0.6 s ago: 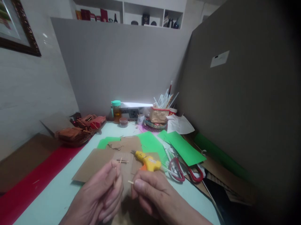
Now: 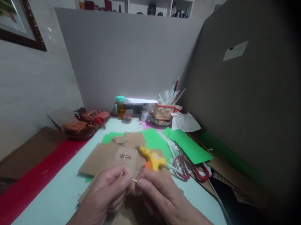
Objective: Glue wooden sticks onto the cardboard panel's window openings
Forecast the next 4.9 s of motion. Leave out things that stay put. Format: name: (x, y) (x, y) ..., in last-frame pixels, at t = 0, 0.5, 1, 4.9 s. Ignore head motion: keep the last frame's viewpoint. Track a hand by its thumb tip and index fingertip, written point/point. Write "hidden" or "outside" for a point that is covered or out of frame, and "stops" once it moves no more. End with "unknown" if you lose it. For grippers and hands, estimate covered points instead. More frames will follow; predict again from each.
thin wooden stick: (135, 180) (150, 158) (136, 178) hidden
right hand: (137, 176)/(142, 197) (151, 157)/(150, 175) (138, 173)/(142, 192) outside

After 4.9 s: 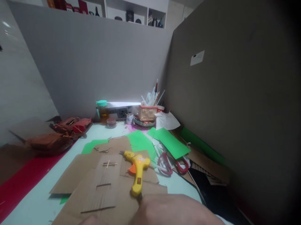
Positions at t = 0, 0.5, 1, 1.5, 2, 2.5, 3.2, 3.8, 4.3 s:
small cardboard panel with window openings: (105, 181) (105, 181) (105, 181) (105, 181) (105, 181) (105, 181) (105, 181) (93, 181) (86, 174)
thin wooden stick: hidden (109, 181) (93, 184) (109, 183) (116, 177) (109, 191) (121, 172) (116, 177) (106, 186)
right hand: outside (142, 140)/(144, 138) (138, 139)/(136, 143) (105, 189)/(110, 187) (127, 165)/(125, 171) (112, 190)/(118, 203) (128, 174)/(128, 184) (127, 179)/(124, 188) (122, 188)/(115, 193)

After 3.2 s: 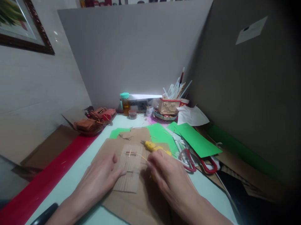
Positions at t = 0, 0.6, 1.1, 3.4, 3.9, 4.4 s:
small cardboard panel with window openings: (129, 167) (125, 162) (123, 156) (120, 147) (114, 140) (98, 131)
thin wooden stick: (144, 159) (140, 162) (133, 167) (122, 162) (118, 157) (101, 149)
left hand: (123, 166)/(116, 165) (119, 161)/(115, 161) (120, 152)/(118, 150) (121, 155)/(121, 143) (117, 151)/(117, 140) (99, 145)/(103, 131)
right hand: (151, 162)/(151, 170) (150, 166)/(147, 173) (147, 172)/(140, 174) unknown

